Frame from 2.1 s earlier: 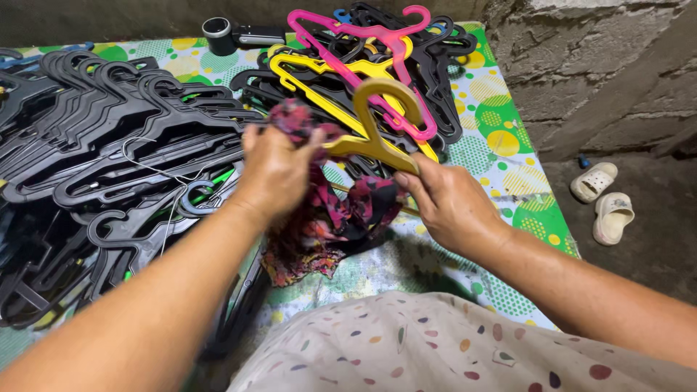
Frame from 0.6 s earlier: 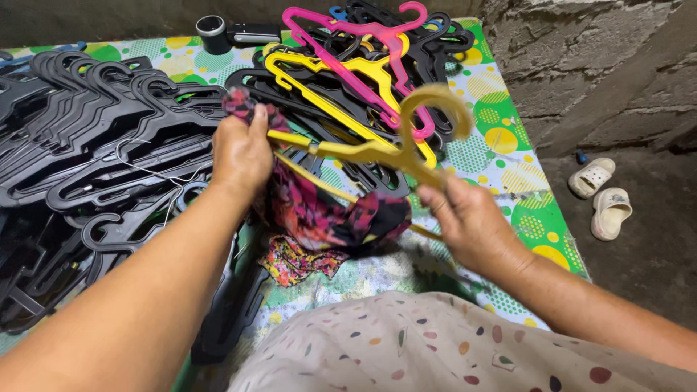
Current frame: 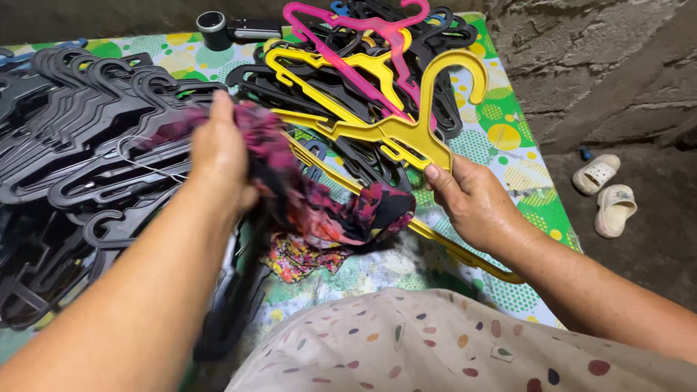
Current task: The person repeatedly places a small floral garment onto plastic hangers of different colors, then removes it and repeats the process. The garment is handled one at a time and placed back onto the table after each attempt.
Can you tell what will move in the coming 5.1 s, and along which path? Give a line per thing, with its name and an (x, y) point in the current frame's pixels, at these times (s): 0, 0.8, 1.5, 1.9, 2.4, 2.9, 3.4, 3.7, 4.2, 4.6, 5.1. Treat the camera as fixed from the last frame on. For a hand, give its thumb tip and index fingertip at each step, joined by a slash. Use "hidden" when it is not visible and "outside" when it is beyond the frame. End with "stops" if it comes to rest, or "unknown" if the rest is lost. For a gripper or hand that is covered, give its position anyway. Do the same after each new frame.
yellow plastic hanger: (401, 161) (397, 173) (397, 167) (399, 162) (405, 178) (422, 171) (431, 160) (397, 101) (448, 106) (437, 95) (449, 77)
pink and black floral garment: (300, 196) (335, 205) (333, 206) (332, 207) (336, 211) (346, 206) (361, 204) (354, 178) (379, 179) (358, 152) (388, 141)
left hand: (225, 101)/(256, 115) (320, 134)/(330, 135) (311, 134)/(324, 131) (296, 149)/(318, 144) (338, 144)/(332, 148) (334, 156)/(325, 146) (376, 168)/(373, 181) (348, 119)/(337, 131) (354, 120)/(364, 130) (374, 139)/(374, 133) (387, 155)/(386, 145)
right hand: (427, 171)/(428, 186) (418, 200)/(424, 190) (420, 188)/(424, 180) (429, 188)/(425, 178) (430, 191)/(430, 182) (443, 177)/(442, 170) (441, 165)/(454, 157) (438, 127)/(458, 75) (486, 65)/(452, 94) (443, 86)/(439, 111) (453, 73)/(448, 106)

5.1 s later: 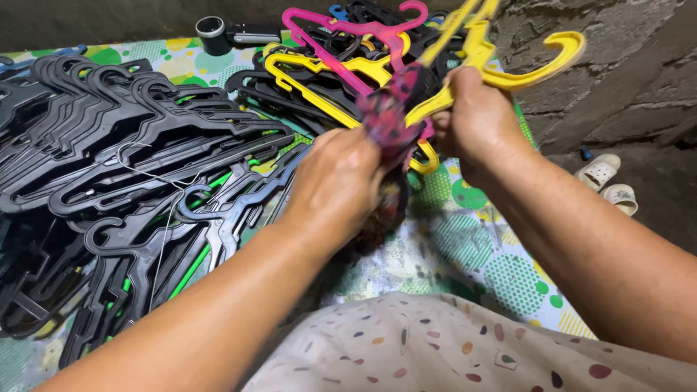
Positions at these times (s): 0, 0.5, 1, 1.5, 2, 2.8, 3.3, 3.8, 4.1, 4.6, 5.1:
yellow plastic hanger: (449, 82) (429, 98) (450, 110) (424, 86) (443, 82) (441, 73) (422, 81) (413, 83) (431, 77) (413, 81) (426, 84)
pink and black floral garment: (389, 147) (360, 164) (340, 199) (347, 216) (357, 207) (355, 196) (349, 215) (343, 220) (342, 212) (343, 221) (342, 221)
left hand: (387, 162)/(387, 152) (359, 140)/(371, 138) (317, 114)/(337, 135) (388, 162)/(378, 162) (357, 189)/(350, 179) (377, 162)/(378, 176) (364, 191)/(376, 190) (373, 196)/(378, 197) (335, 168)/(354, 174) (369, 200)/(375, 203) (338, 219)/(351, 205)
right hand: (452, 78)/(448, 111) (440, 101)/(425, 123) (463, 109)/(453, 133) (424, 102)/(418, 142) (451, 86)/(435, 111) (450, 74)/(434, 102) (428, 127)/(423, 113) (411, 99)/(407, 118) (430, 113)/(431, 110) (420, 105)/(409, 128) (420, 110)/(422, 122)

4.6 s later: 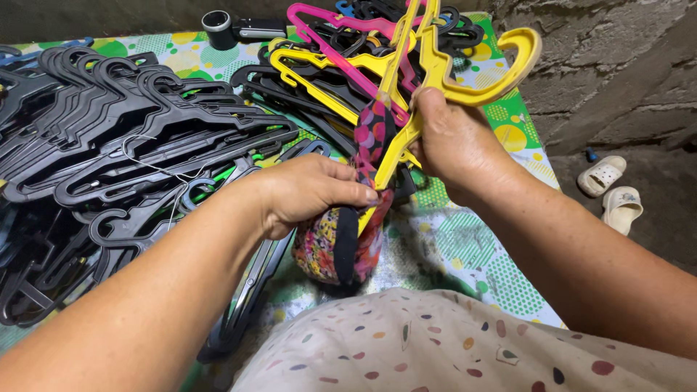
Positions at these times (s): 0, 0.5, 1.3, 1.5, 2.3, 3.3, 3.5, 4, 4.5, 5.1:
yellow plastic hanger: (419, 78) (432, 82) (455, 58) (455, 62) (478, 38) (496, 39) (474, 38) (463, 29) (462, 28) (465, 34)
pink and black floral garment: (346, 218) (346, 217) (366, 219) (366, 209) (376, 189) (360, 208) (359, 193) (375, 175) (382, 185) (392, 183)
left hand: (373, 197)/(379, 200) (341, 215)/(355, 202) (380, 192)/(384, 174) (381, 172)/(379, 146) (380, 184)/(365, 172) (338, 193)/(333, 185) (341, 163)/(352, 162) (366, 155)/(364, 151) (372, 160)/(362, 163) (383, 148)/(372, 156)
right hand: (426, 103)/(414, 125) (425, 107)/(427, 120) (422, 99)/(411, 125) (417, 114)/(405, 138) (437, 88)/(427, 114) (476, 55)/(459, 74) (458, 60)/(444, 80) (428, 84)/(412, 114) (421, 81)/(412, 107) (434, 76)/(423, 107)

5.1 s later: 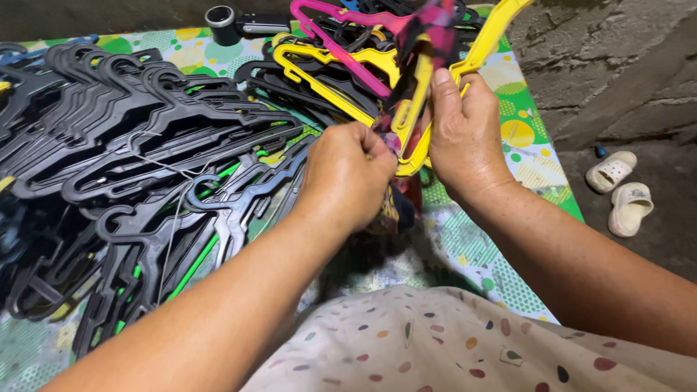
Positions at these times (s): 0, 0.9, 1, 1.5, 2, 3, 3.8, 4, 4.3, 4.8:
yellow plastic hanger: (474, 27) (479, 23) (478, 24) (470, 22) (445, 29) (433, 31) (399, 30) (390, 42) (378, 50) (363, 91)
pink and black floral garment: (397, 180) (404, 178) (384, 178) (367, 160) (373, 153) (365, 161) (361, 162) (342, 149) (352, 162) (335, 164)
left hand: (389, 143)/(378, 152) (402, 162)/(393, 164) (383, 153)/(374, 154) (364, 118)/(363, 123) (386, 123)/(379, 122) (365, 134)/(368, 133) (369, 123)/(368, 128) (323, 93)/(328, 98) (363, 104)/(354, 96) (298, 103)/(290, 100)
right hand: (442, 70)/(429, 102) (437, 75)/(428, 104) (439, 77)/(427, 109) (440, 72)/(430, 114) (418, 78)/(415, 109) (419, 91)/(411, 119) (391, 140)/(384, 132) (404, 155)/(383, 144) (402, 158)/(375, 142) (435, 178)/(399, 169)

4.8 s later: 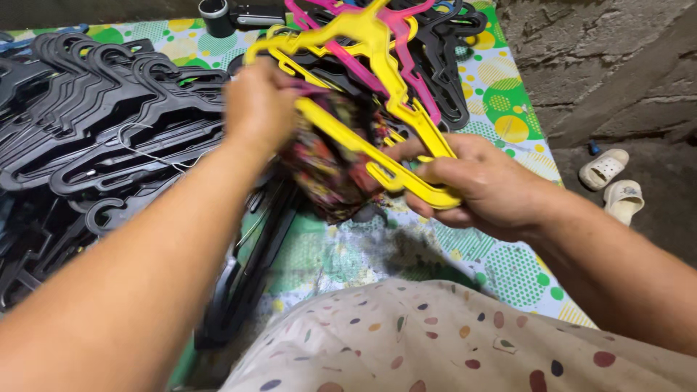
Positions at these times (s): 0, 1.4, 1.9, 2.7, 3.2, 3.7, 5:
yellow plastic hanger: (354, 82) (331, 101) (319, 100) (328, 107) (346, 68) (346, 126) (394, 77)
pink and black floral garment: (327, 158) (349, 182) (341, 187) (322, 189) (348, 182) (305, 176) (288, 199)
left hand: (290, 96)/(281, 92) (362, 153)/(359, 148) (351, 139)/(348, 138) (319, 151)/(319, 144) (360, 115)/(357, 118) (285, 121)/(288, 128) (288, 198)/(272, 183)
right hand: (427, 171)/(391, 162) (419, 189)/(414, 192) (411, 180)/(390, 171) (422, 181)/(403, 160) (408, 152)/(396, 134) (420, 189)/(405, 176) (506, 145)/(497, 136)

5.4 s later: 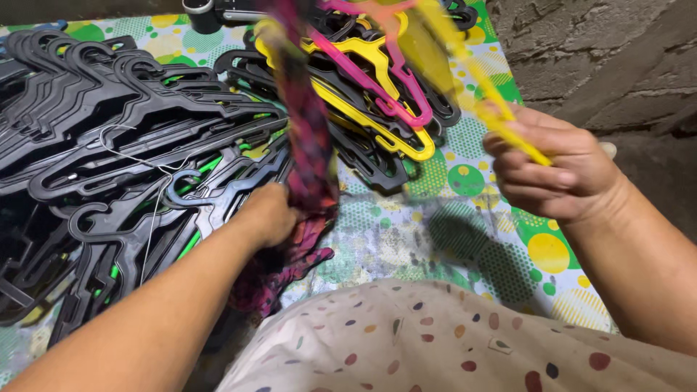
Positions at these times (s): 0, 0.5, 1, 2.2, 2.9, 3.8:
yellow plastic hanger: (414, 49) (322, 82) (330, 98) (332, 121) (376, 147) (439, 92)
pink and black floral garment: (305, 201) (295, 171) (291, 176) (276, 192) (273, 182) (315, 213)
left hand: (305, 214)/(292, 205) (254, 99)/(271, 91) (247, 86)/(248, 89) (258, 108)/(246, 98) (232, 85)/(235, 92) (279, 150)/(286, 161)
right hand: (523, 125)/(492, 115) (410, 178)/(407, 168) (374, 199)/(345, 168) (403, 222)/(368, 194) (422, 219)/(374, 177) (446, 174)/(413, 141)

